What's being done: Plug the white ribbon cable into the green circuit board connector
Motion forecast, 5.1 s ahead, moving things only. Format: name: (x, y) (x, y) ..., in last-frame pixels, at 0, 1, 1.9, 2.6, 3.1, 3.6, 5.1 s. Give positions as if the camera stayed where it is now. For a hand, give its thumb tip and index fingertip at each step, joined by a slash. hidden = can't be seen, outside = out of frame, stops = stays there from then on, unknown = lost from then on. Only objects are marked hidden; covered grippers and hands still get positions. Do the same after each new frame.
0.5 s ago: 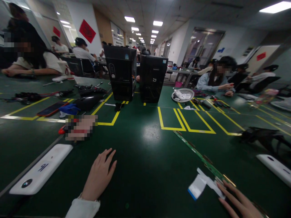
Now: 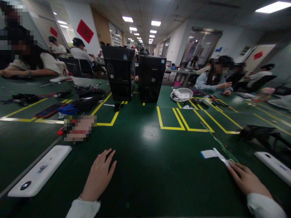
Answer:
white ribbon cable: (205, 163) (213, 139) (153, 138) (124, 175) stops
long green circuit board: (212, 153) (227, 138) (227, 138) (227, 138) (227, 138) (227, 139) hidden

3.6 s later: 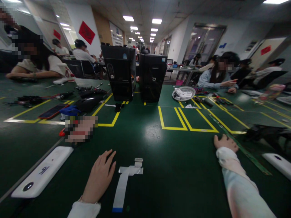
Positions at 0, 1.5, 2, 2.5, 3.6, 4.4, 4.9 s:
long green circuit board: (232, 139) hidden (225, 154) (223, 154) (132, 144) (131, 144) (135, 143)
left hand: (115, 162)/(115, 152) (116, 163)/(115, 152) (115, 163)/(115, 152) (115, 163)/(115, 152) (115, 163)/(115, 152) (116, 163)/(115, 151) (121, 168)/(125, 156)

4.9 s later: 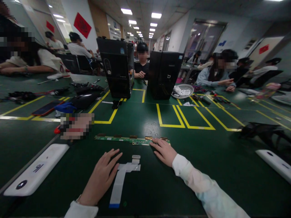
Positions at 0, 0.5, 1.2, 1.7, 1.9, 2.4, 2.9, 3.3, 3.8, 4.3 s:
white ribbon cable: (121, 174) (129, 163) (132, 156) (132, 156) (132, 156) (133, 155) (145, 154) (135, 161) stops
left hand: (118, 165)/(122, 153) (138, 175)/(143, 162) (146, 164)/(149, 152) (146, 162)/(148, 151) (147, 162)/(148, 151) (147, 160)/(148, 150) (143, 156)/(144, 146) (116, 158)/(117, 148) stops
right hand: (156, 152)/(150, 144) (156, 153)/(151, 144) (155, 153)/(150, 144) (155, 153)/(150, 144) (155, 153)/(150, 143) (155, 153)/(150, 143) (155, 153)/(150, 143) (155, 153)/(150, 143) (151, 156)/(145, 147) (146, 161)/(141, 149)

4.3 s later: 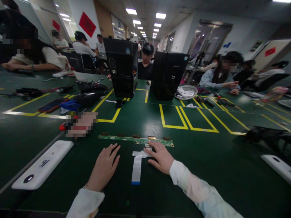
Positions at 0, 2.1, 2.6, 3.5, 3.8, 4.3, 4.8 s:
white ribbon cable: (138, 160) hidden (218, 145) (169, 133) (142, 146) (132, 160) (131, 160)
long green circuit board: (136, 140) hidden (233, 144) stops

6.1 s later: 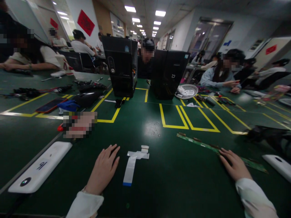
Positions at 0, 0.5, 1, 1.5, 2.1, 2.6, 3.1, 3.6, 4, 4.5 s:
white ribbon cable: (131, 161) (131, 161) (131, 161) (131, 161) (131, 161) (131, 161) (131, 161) (131, 155) (136, 153) (136, 151)
long green circuit board: (217, 150) (214, 150) (194, 142) (157, 134) (138, 134) (138, 134) (137, 137) stops
left hand: (118, 158)/(119, 147) (119, 158)/(119, 147) (119, 158)/(120, 147) (119, 158)/(119, 147) (119, 158)/(119, 147) (119, 158)/(119, 147) (125, 159)/(126, 148) (147, 164)/(149, 152) (153, 162)/(152, 149) (156, 165)/(152, 148)
right hand: (221, 157)/(219, 152) (237, 160)/(242, 158) (217, 149)/(219, 145) (179, 139)/(181, 133) (160, 147)/(163, 138) (157, 146)/(155, 137) (156, 149)/(154, 141) stops

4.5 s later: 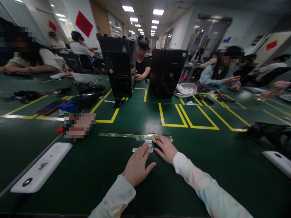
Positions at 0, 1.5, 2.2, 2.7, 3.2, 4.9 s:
white ribbon cable: (135, 150) (135, 150) (136, 149) (138, 156) (138, 156) (219, 151)
long green circuit board: (136, 137) (136, 137) (136, 137) (136, 137) (136, 137) (235, 150)
left hand: (155, 163)/(151, 147) (158, 162)/(151, 146) (153, 156)/(152, 145) (119, 159)/(119, 148) (117, 159)/(116, 147) (116, 159)/(116, 147)
right hand: (155, 149)/(152, 141) (157, 149)/(152, 141) (157, 148)/(152, 141) (157, 149)/(152, 140) (156, 148)/(151, 141) (232, 160)/(235, 157)

